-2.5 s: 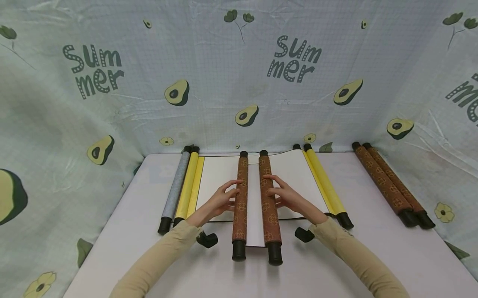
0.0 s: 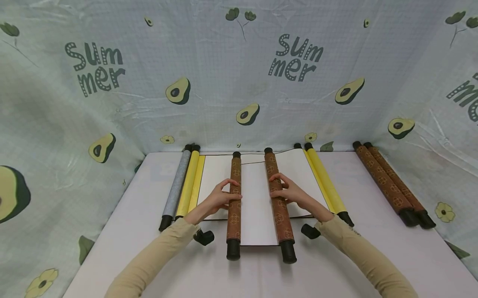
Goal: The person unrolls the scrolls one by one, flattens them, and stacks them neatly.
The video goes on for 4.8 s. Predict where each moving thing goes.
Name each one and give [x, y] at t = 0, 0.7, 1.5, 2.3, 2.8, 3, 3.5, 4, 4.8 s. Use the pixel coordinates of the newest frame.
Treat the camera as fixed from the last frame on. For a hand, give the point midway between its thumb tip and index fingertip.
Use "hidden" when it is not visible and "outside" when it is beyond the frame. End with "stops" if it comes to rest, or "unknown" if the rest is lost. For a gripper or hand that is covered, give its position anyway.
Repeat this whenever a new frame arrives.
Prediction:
left hand: [237, 191] [234, 190] [235, 191] [231, 192] [228, 192] [226, 191] [228, 190] [227, 190] [222, 190]
right hand: [267, 186] [271, 188] [275, 186] [276, 187] [276, 188] [277, 187] [278, 187] [280, 190] [284, 188]

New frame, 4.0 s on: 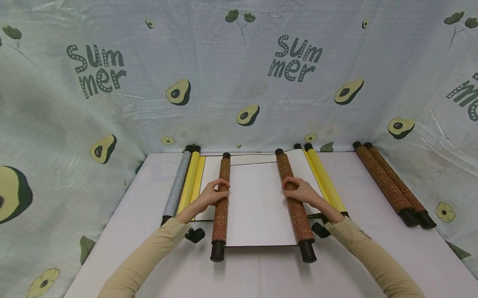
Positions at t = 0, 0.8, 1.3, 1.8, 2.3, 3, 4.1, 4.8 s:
left hand: [227, 190] [222, 190] [222, 191] [219, 192] [218, 191] [216, 191] [212, 190] [210, 192]
right hand: [280, 191] [284, 188] [286, 190] [288, 189] [290, 189] [294, 189] stops

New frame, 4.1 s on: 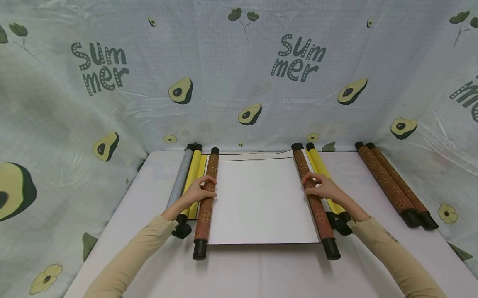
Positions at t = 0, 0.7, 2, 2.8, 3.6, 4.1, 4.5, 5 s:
left hand: [213, 189] [211, 191] [207, 190] [207, 192] [202, 191] stops
right hand: [300, 187] [299, 190] [305, 189] [310, 189] [315, 189] [313, 191] [317, 190] [320, 188]

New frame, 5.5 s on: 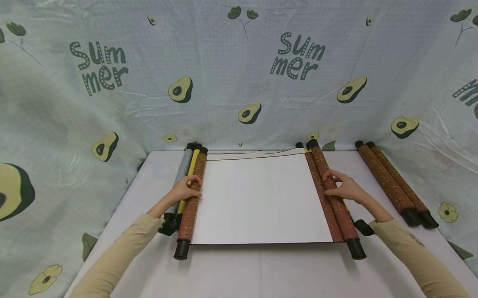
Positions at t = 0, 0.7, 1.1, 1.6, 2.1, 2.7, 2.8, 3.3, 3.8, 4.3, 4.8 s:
right hand: [321, 186] [324, 186] [324, 186] [328, 187] [329, 187] [332, 186] [332, 186] [334, 187] [337, 188] [340, 190] [342, 187]

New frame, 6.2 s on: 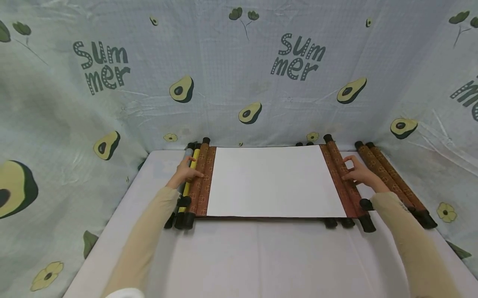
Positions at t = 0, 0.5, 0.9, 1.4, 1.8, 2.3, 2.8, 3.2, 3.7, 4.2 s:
left hand: [195, 168] [198, 167] [196, 169] [204, 172] [205, 178] [205, 190] [203, 188] [203, 190] [201, 194] [201, 199]
right hand: [339, 169] [337, 167] [338, 169] [334, 172] [333, 178] [338, 185] [338, 185] [349, 186] [370, 187] [392, 193]

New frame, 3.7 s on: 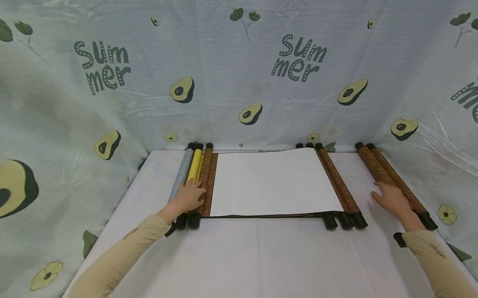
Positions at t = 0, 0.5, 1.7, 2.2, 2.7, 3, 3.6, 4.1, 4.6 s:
brown patterned scroll: [391, 180] [390, 181] [387, 179] [383, 179] [376, 180] [370, 176] [336, 170] [304, 179] [278, 194]
left hand: [202, 195] [202, 200] [216, 212] [216, 215] [218, 216] [219, 216] [221, 216] [222, 218] [227, 219]
right hand: [370, 189] [392, 195] [399, 203] [393, 199] [385, 203] [380, 201] [351, 191] [321, 196] [296, 209]

